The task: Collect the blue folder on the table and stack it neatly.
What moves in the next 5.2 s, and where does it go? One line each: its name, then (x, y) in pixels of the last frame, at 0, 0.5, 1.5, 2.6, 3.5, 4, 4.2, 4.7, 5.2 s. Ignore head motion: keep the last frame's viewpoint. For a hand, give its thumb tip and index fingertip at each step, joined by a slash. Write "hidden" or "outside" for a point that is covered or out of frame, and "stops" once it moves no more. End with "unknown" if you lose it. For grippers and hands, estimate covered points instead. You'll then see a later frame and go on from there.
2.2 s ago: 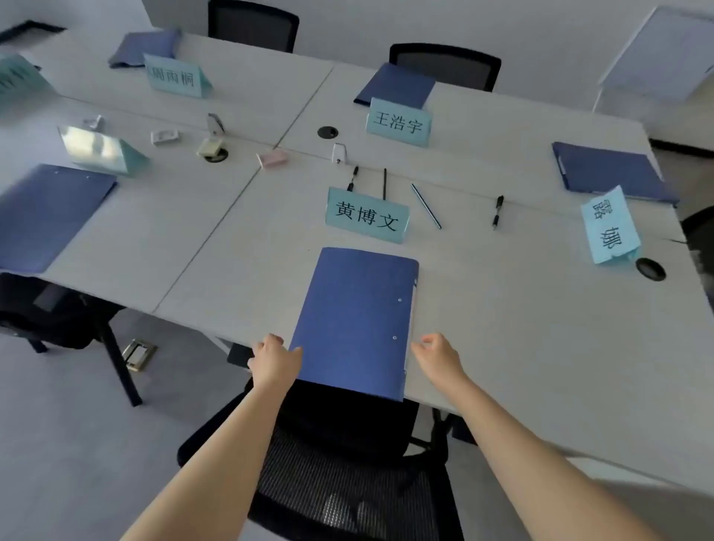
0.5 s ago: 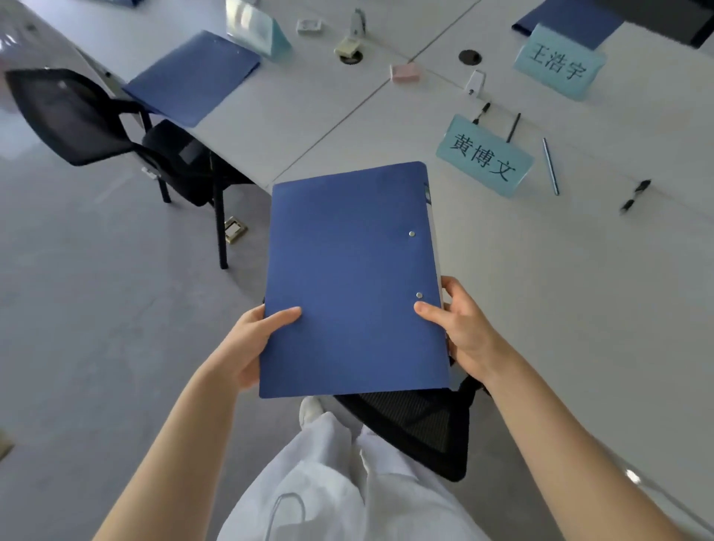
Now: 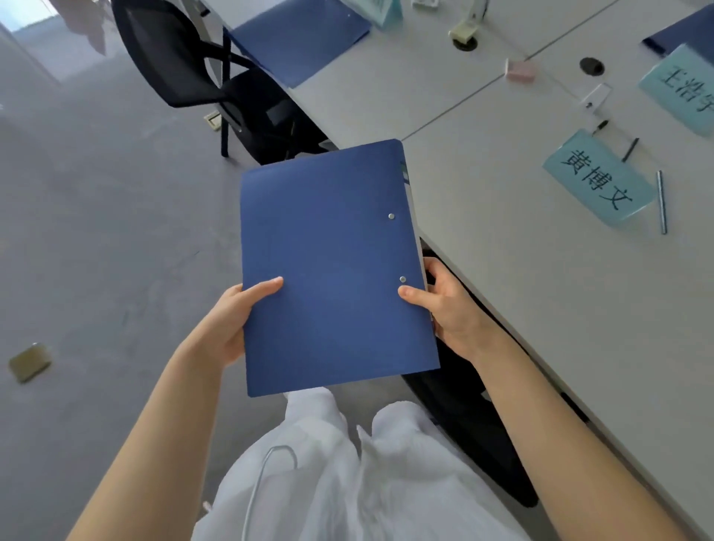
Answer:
blue folder: (335, 268) (183, 201) (142, 12) outside outside outside outside hidden hidden
blue folder: (299, 36) (299, 36) (299, 36) (303, 40) outside outside outside outside outside
left hand: (284, 280)/(294, 283) (132, 203)/(145, 207) (106, 1)/(122, 18) outside outside outside outside outside outside
right hand: (398, 288)/(400, 266) (245, 209)/(252, 198) (234, 31)/(236, 37) (225, 42)/(261, 33) outside outside outside outside outside

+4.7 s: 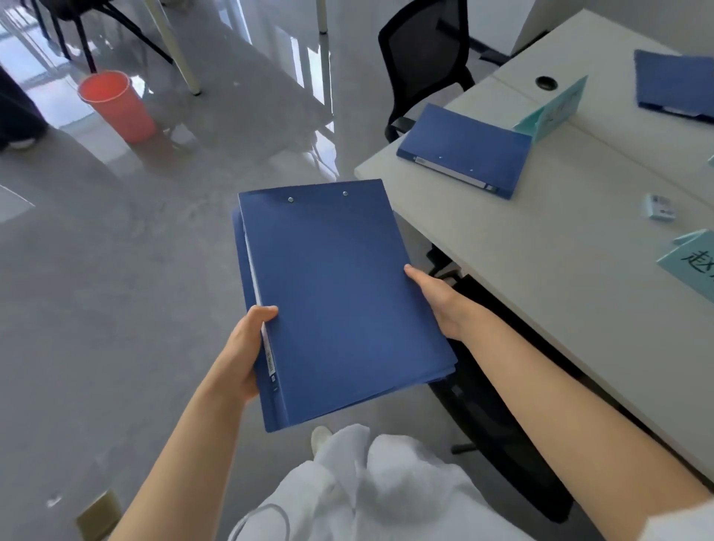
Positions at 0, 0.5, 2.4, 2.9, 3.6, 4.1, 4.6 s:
blue folder: (340, 296) (319, 211) (375, 18) (389, 14) outside outside hidden
blue folder: (465, 151) (465, 151) (460, 122) (456, 115) outside outside outside
left hand: (279, 306)/(297, 306) (281, 201)/(286, 213) (356, 20)/(360, 25) (373, 9)/(375, 25) outside/(365, 5) outside outside
right hand: (399, 266)/(385, 283) (372, 207)/(371, 214) (456, 149)/(424, 170) (431, 125)/(437, 140) (440, 8)/(450, 10) outside outside

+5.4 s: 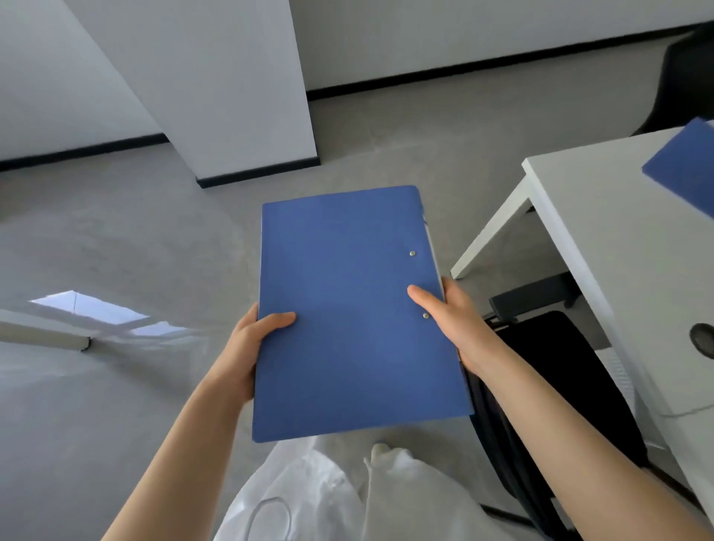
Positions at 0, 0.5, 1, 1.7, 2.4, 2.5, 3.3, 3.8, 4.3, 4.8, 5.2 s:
blue folder: (355, 315) (326, 167) (409, 72) outside outside outside outside outside outside outside outside
blue folder: (685, 165) (685, 165) (685, 165) (685, 165) (685, 165) (685, 165) outside outside outside outside outside
left hand: (299, 318)/(300, 302) (283, 151)/(292, 161) (380, 45)/(382, 67) outside outside outside outside outside outside outside outside
right hand: (411, 286)/(411, 281) (374, 158)/(387, 164) (453, 63)/(463, 78) outside/(533, 7) (701, 32)/(685, 39) (710, 47)/(698, 58) (676, 117)/outside outside outside outside outside

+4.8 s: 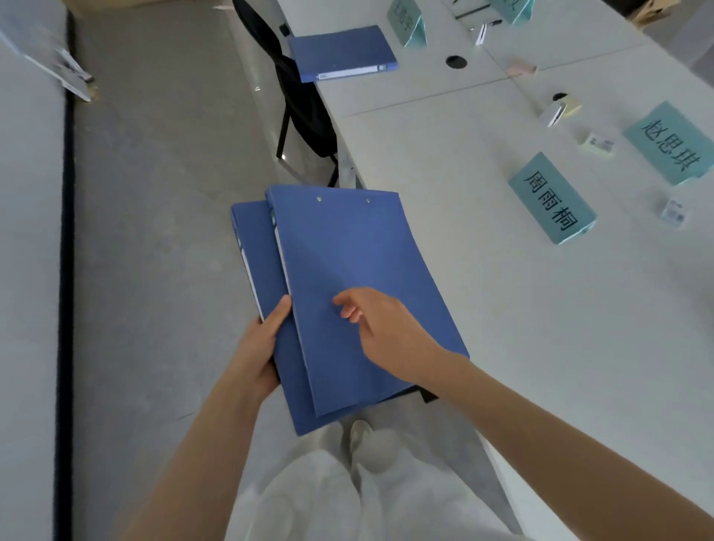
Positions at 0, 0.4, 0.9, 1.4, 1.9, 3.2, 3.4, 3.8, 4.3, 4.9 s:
blue folder: (268, 301) (190, 260) hidden hidden hidden hidden hidden hidden hidden hidden
blue folder: (357, 292) (295, 269) (189, 232) (195, 162) (198, 92) outside outside outside outside hidden
blue folder: (343, 52) (343, 52) (343, 52) (343, 52) (343, 52) (348, 52) (350, 47) (349, 13) outside outside
left hand: (292, 296)/(306, 300) (225, 274)/(242, 277) (78, 220)/(115, 222) (121, 138)/(139, 143) (146, 50)/(157, 60) outside outside outside outside outside
right hand: (361, 319)/(336, 305) (277, 309)/(250, 283) (210, 176)/(226, 187) (210, 107)/(233, 95) (213, 38)/(240, 30) (320, 50)/(324, 66) (323, 43)/(326, 59) (333, 8)/(332, 5) outside outside

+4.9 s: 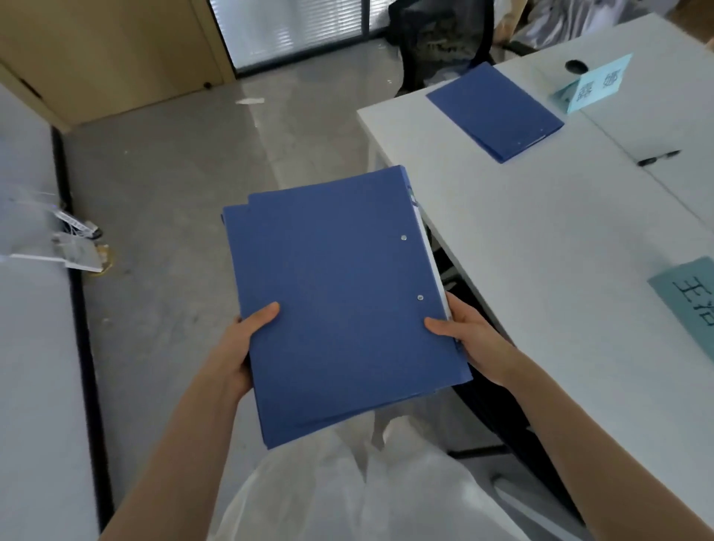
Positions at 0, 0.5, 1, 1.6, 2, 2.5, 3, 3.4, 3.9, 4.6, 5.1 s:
blue folder: (348, 296) (244, 258) (245, 169) (286, 86) (315, 35) (374, 17) (394, 1) outside outside outside outside
blue folder: (495, 112) (495, 112) (495, 112) (495, 112) (495, 112) (495, 112) (495, 112) (480, 113) (463, 117) (469, 97) (454, 37)
left hand: (287, 306)/(285, 302) (186, 251)/(194, 244) (188, 140)/(200, 149) (243, 41)/(251, 57) outside/(290, 1) outside outside outside outside outside outside
right hand: (421, 324)/(413, 299) (284, 225)/(312, 222) (278, 132)/(277, 150) (316, 50)/(332, 72) (345, 2)/(355, 30) (403, 4)/(400, 24) (449, 73)/(449, 81) (423, 81)/(437, 90) (418, 83)/(399, 98) (426, 59)/(434, 73) (410, 12)/(425, 21)

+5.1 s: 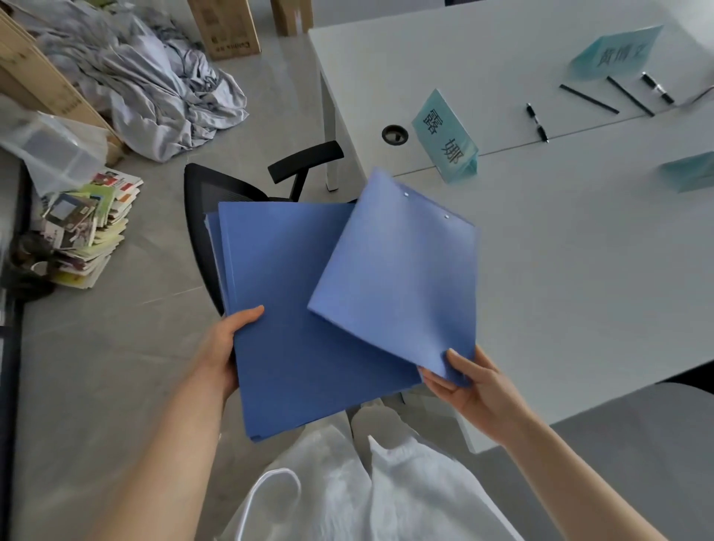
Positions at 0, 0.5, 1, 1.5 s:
blue folder: (296, 318) (228, 349) hidden hidden
blue folder: (404, 273) (311, 292) (196, 326) (44, 355)
left hand: (266, 307)/(278, 304) (231, 316)/(258, 310) (80, 400)/(120, 379) outside
right hand: (442, 355)/(435, 327) (404, 330)/(384, 309) (278, 347)/(267, 287) (52, 312)/(76, 324)

